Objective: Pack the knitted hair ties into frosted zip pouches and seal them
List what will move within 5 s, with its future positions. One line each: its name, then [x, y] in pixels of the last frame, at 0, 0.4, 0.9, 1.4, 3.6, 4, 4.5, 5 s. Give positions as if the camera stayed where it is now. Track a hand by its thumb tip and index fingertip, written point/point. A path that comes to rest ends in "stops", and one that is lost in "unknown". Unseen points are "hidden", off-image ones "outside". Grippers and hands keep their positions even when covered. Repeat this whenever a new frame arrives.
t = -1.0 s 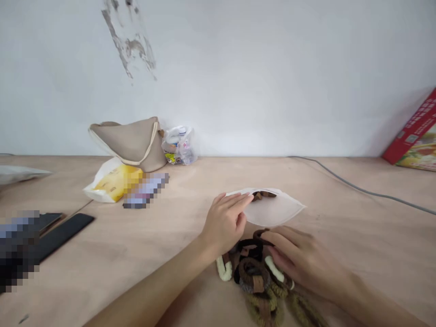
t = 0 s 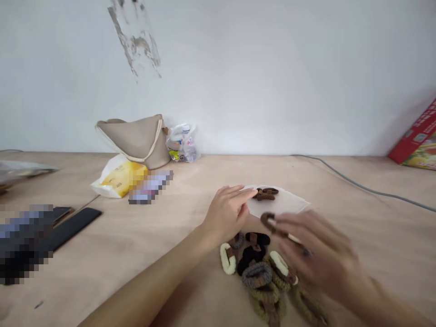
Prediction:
brown knitted hair tie: [270, 222] [268, 195] hidden hidden hidden hidden hidden hidden
grey knitted hair tie: [316, 280] [316, 280] [316, 280] hidden hidden hidden [323, 266] [315, 253]
right hand: [280, 239]/[273, 233] [291, 241]/[282, 238] [277, 274]/[265, 287] [291, 254]/[274, 256] unknown

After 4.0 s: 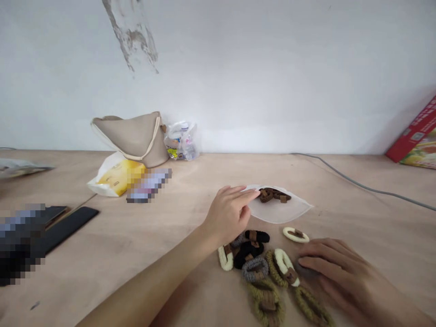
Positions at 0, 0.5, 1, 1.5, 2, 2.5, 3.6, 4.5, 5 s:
frosted zip pouch: [276, 203] [276, 205] [277, 206] [274, 206] [274, 204] [269, 205] [266, 201] [269, 207] [263, 206]
grey knitted hair tie: hidden [323, 263] [315, 250] [265, 209] [265, 209] [265, 209] hidden hidden hidden
grey knitted hair tie: [255, 268] [255, 268] [255, 268] [248, 273] [275, 206] [273, 207] hidden hidden hidden
grey knitted hair tie: [237, 240] [237, 240] [237, 240] [237, 240] [237, 240] [228, 244] [254, 196] [254, 196] hidden
cream knitted hair tie: [225, 257] [225, 257] [225, 257] [225, 257] [225, 257] [225, 257] [261, 215] [266, 220] [266, 220]
cream knitted hair tie: [296, 234] [296, 234] [296, 234] [296, 234] [296, 234] [296, 234] hidden [296, 236] [270, 200]
right hand: [318, 276]/[299, 266] [313, 227]/[303, 219] [335, 253]/[326, 254] [250, 276]/[251, 283] [277, 228]/[265, 227] [241, 239]/[232, 241] [283, 230]/[267, 224] [298, 235]/[292, 234] [287, 219]/[284, 213]

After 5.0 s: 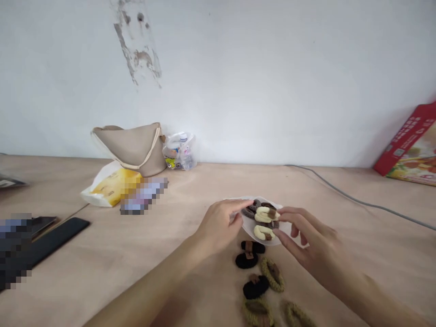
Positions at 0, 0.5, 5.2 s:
olive knitted hair tie: [300, 316] [303, 304] hidden
right hand: [285, 234]/[282, 227] [318, 303]/[303, 304] [286, 299]/[265, 294]

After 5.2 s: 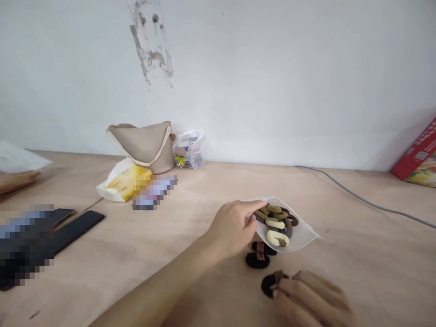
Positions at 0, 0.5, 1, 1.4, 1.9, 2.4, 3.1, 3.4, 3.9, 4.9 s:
frosted zip pouch: [281, 224] [282, 224] [275, 218] [277, 222] [270, 216] [275, 214] [279, 230] [317, 236] [276, 233] [267, 274]
black knitted hair tie: [273, 284] [277, 223] hidden hidden hidden hidden hidden hidden hidden hidden
black knitted hair tie: [258, 260] [255, 260] [275, 227] [272, 220] hidden hidden hidden hidden hidden hidden
black knitted hair tie: [264, 248] [264, 248] [264, 248] [258, 245] [263, 210] [256, 212] hidden hidden hidden hidden
left hand: [252, 218]/[267, 202] [252, 215]/[267, 200] [250, 216]/[268, 201] [249, 213]/[263, 195] [248, 215]/[264, 199] [246, 205]/[254, 192] [238, 205]/[230, 198] [242, 214]/[239, 203] [217, 216]/[219, 198] outside/[259, 243]
right hand: [302, 300]/[278, 294] [277, 275]/[258, 263] [288, 243]/[275, 238] [283, 276]/[261, 262] [289, 236]/[271, 226] [315, 226]/[308, 222] [333, 214]/[328, 207] [258, 213]/[244, 213] [354, 254]/[335, 240] [286, 290]/[279, 250]

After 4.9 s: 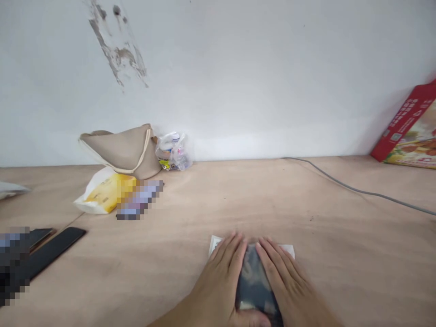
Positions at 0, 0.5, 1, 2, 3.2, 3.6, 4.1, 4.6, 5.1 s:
frosted zip pouch: [253, 272] [253, 278] [245, 245] [241, 245] [256, 238] [260, 223] [260, 230] [253, 193] [245, 190]
left hand: outside/[245, 242] outside/[243, 243] [248, 278]/[231, 218] [299, 277]/[299, 282] [210, 240]/[213, 251] [229, 228]/[228, 235] [219, 232]/[221, 241] [223, 198]/[221, 208] [227, 190]/[229, 192]
right hand: [272, 285]/[262, 248] [270, 292]/[266, 250] [254, 273]/[255, 217] [286, 241]/[284, 228] [295, 237]/[303, 256] [293, 233]/[293, 244] [295, 246]/[293, 257] [284, 207]/[284, 216] [265, 192]/[255, 196]

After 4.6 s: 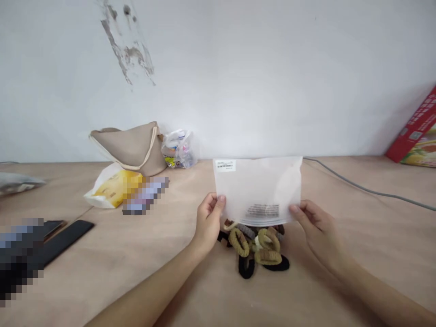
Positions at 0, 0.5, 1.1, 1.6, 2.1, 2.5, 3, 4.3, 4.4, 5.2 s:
frosted zip pouch: [258, 191] [250, 188] [251, 191] [250, 197] [251, 199] [252, 202] [253, 198] [261, 202] stops
left hand: [227, 195]/[225, 204] [231, 187]/[233, 189] [228, 194]/[232, 195] [225, 197]/[218, 193] [229, 194]/[227, 210] [228, 194]/[224, 207] [226, 203]/[233, 205] [230, 205]/[243, 194] stops
right hand: [292, 206]/[291, 215] [271, 190]/[260, 194] [273, 200]/[260, 199] [276, 203]/[284, 186] [274, 208]/[273, 192] [272, 209]/[271, 205] [274, 212]/[284, 185] [304, 254]/[290, 252] [301, 251]/[286, 249] [270, 237]/[260, 239]

